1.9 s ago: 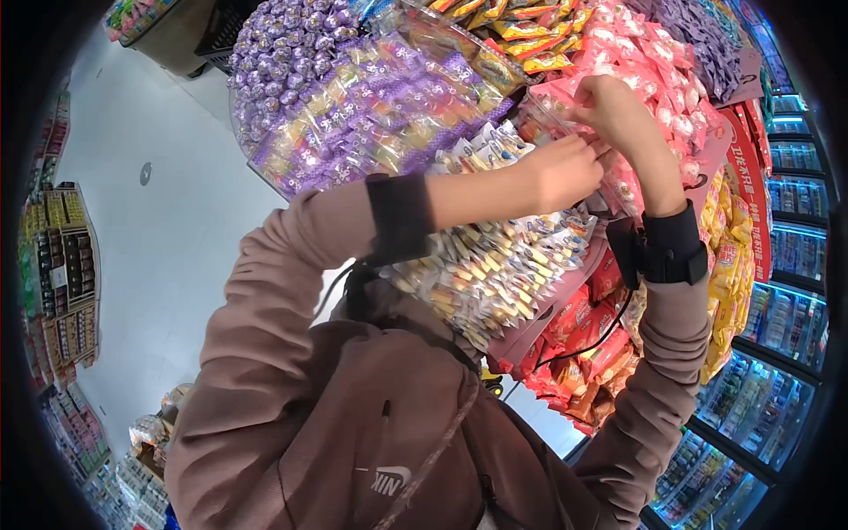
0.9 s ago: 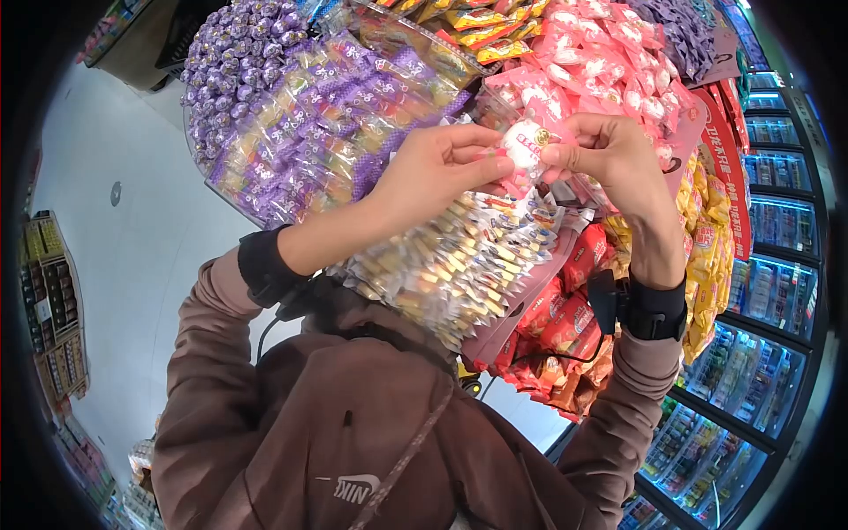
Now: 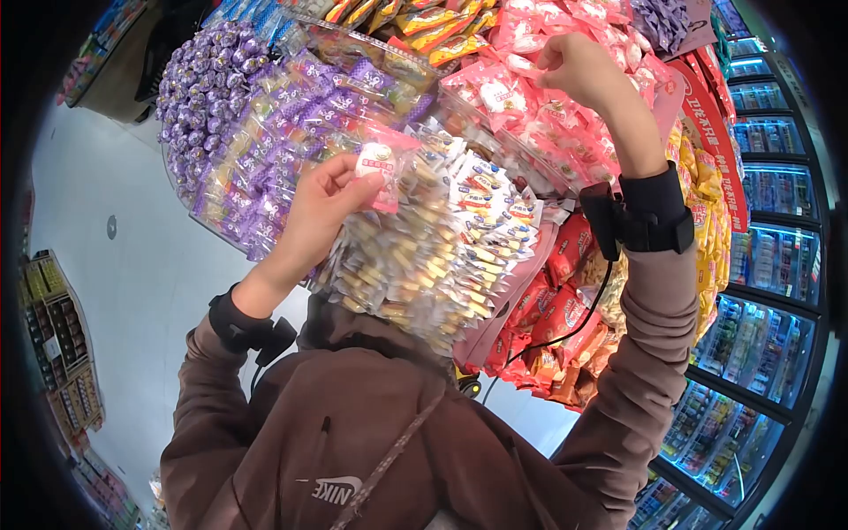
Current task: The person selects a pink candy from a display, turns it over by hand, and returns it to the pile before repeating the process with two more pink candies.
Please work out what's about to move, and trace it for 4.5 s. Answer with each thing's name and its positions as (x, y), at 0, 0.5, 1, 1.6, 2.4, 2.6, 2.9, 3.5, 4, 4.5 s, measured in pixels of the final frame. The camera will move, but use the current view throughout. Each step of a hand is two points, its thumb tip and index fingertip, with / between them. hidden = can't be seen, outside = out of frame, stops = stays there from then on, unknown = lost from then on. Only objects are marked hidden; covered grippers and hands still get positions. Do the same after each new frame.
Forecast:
pink wrapped candy: (378, 163) (379, 153) (440, 179) (439, 255) (475, 276) (472, 248) (431, 189) (458, 161) (468, 151) (557, 178)
pink wrapped candy: (525, 65) (547, 49) (481, 222) (473, 283) (514, 313) (511, 283) (620, 106) (635, 89) hidden hidden
left hand: (375, 178)/(382, 172) (376, 164)/(383, 151) (433, 197)/(450, 148) (452, 316)/(460, 227) (496, 345)/(505, 241) (489, 316)/(496, 219) (428, 202)/(441, 155) (450, 166)/(463, 135) (456, 166)/(442, 108) (515, 151)/(533, 120)
right hand: (542, 74)/(548, 63) (579, 58)/(573, 48) (517, 236)/(526, 201) (505, 306)/(513, 285) (540, 302)/(557, 296) (534, 275)/(544, 272) (644, 94)/(640, 98) (649, 81)/(652, 75) (548, 104)/(554, 97) (568, 188)/(576, 174)

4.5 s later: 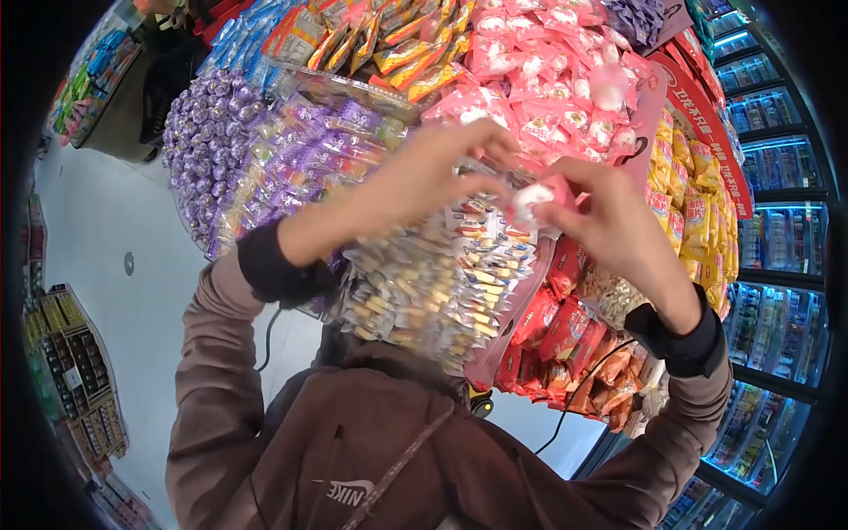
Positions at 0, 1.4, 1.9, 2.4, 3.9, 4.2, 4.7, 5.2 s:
pink wrapped candy: (533, 201) (415, 192) (404, 204) (409, 210) (430, 346) (404, 347) (389, 240) (487, 119)
left hand: (491, 180)/(505, 147) (409, 207)/(406, 183) (401, 224)/(395, 204) (405, 232)/(404, 208) (424, 348)/(429, 318) (406, 358)/(405, 328) (394, 257)/(373, 226) (488, 134)/(477, 100)
right hand: (543, 211)/(551, 195) (447, 149)/(430, 148) (411, 166)/(419, 166) (415, 172)/(425, 174) (430, 332)/(438, 315) (445, 289)/(443, 274) (559, 108)/(548, 91) (573, 74)/(564, 65)

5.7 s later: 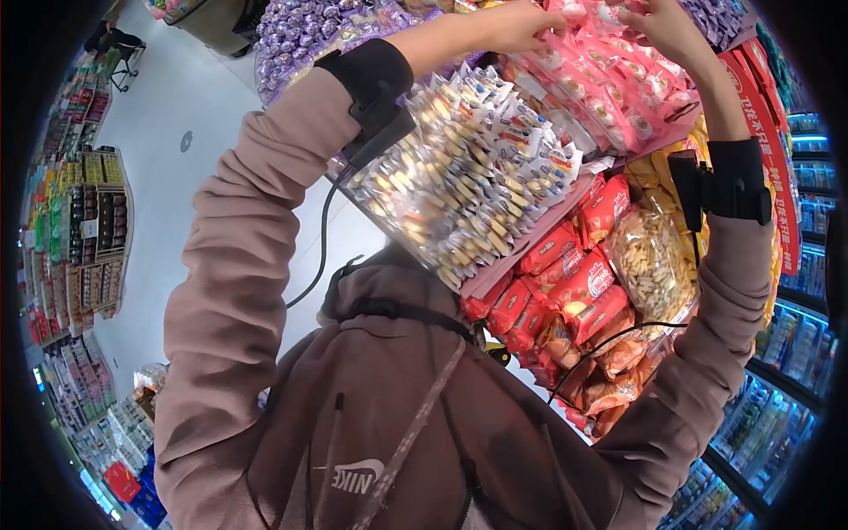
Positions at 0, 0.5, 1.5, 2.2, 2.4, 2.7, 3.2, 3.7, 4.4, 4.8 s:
left hand: (550, 46)/(560, 33) (547, 61)/(556, 50) (541, 55)/(538, 37) (557, 63)/(549, 35) (557, 63)/(548, 39) (559, 57)/(550, 37) (561, 60)/(555, 30) (548, 32)/(543, 12) (542, 22)/(545, 11) (532, 17)/(539, 15)
right hand: (627, 15)/(619, 7) (609, 18)/outside (566, 45)/(568, 38) (572, 43)/(570, 38) (568, 43)/(573, 38) (585, 36)/(593, 33) (612, 48)/(612, 45) (607, 38)/(609, 34) (606, 39)/(596, 35) (607, 33)/(598, 28)

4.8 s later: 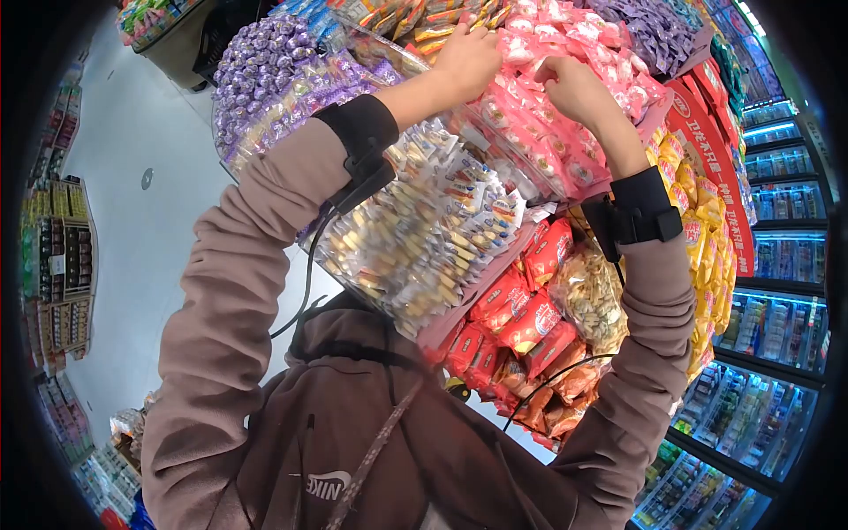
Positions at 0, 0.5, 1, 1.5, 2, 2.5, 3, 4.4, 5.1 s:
pink wrapped candy: hidden (560, 63) (555, 114) (625, 121) (631, 136) (622, 128) (625, 123) hidden hidden
left hand: (477, 69)/(485, 67) (509, 40)/(505, 29) (529, 121)/(528, 112) (568, 161)/(574, 148) (578, 178)/(595, 170) (577, 175)/(583, 167) (589, 146)/(593, 132) (474, 62)/(463, 53) (462, 59)/(451, 52)
right hand: (551, 82)/(542, 77) (563, 52)/(562, 51) (572, 102)/(578, 107) (643, 129)/(648, 132) (652, 138)/(658, 142) (639, 129)/(649, 132) (643, 124)/(653, 128) (579, 120)/(585, 116) (471, 180)/(486, 167)

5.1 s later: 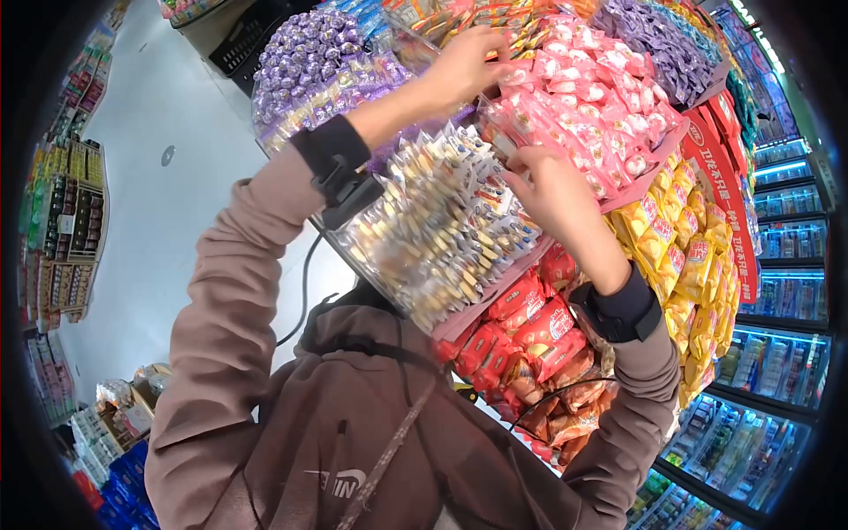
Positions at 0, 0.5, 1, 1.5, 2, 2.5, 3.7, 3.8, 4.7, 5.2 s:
pink wrapped candy: (511, 74) (449, 167) (423, 206) (407, 214) (413, 210) (426, 201) (526, 95) (526, 97) hidden hidden
pink wrapped candy: hidden hidden hidden hidden hidden hidden hidden hidden (571, 58) (563, 97)
left hand: (508, 70)/(498, 63) (451, 137)/(435, 137) (423, 168)/(403, 174) (410, 165)/(387, 181) (415, 163)/(392, 177) (427, 199)/(422, 184) (500, 106)/(509, 100) (502, 111)/(508, 104) (575, 84)/(563, 67) (535, 104)/(547, 93)
right hand: (509, 177)/(522, 168) (455, 200)/(465, 175) (419, 234)/(415, 221) (405, 243)/(399, 234) (409, 242)/(403, 233) (429, 228)/(434, 230) (546, 137)/(558, 115) (556, 139)/(567, 116) (617, 139)/(617, 131) (632, 121)/(574, 133)

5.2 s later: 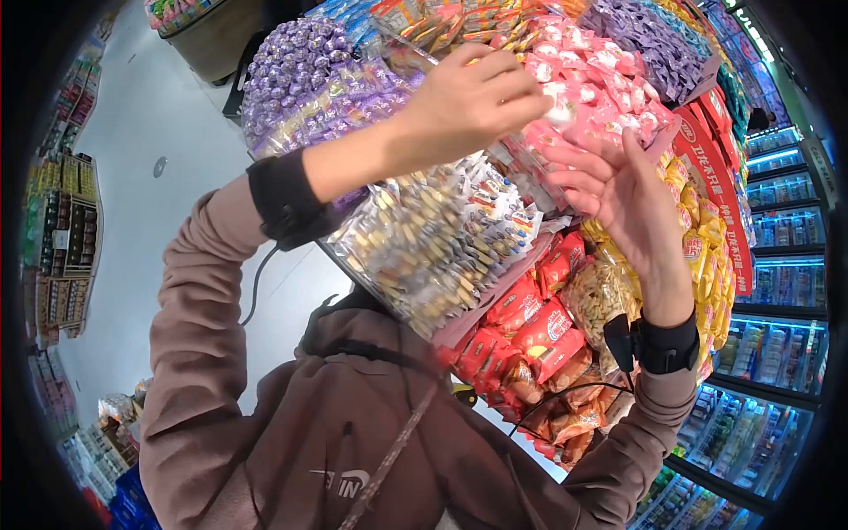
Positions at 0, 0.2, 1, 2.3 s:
pink wrapped candy: (556, 106) (478, 163) (467, 227) (453, 245)
left hand: (528, 114)/(540, 102) (448, 179)/(482, 174) (441, 239)/(446, 199) (449, 272)/(463, 255)
right hand: (625, 129)/(568, 142) (542, 168)/(497, 190) (482, 215)/(482, 224) (465, 220)/(462, 230)

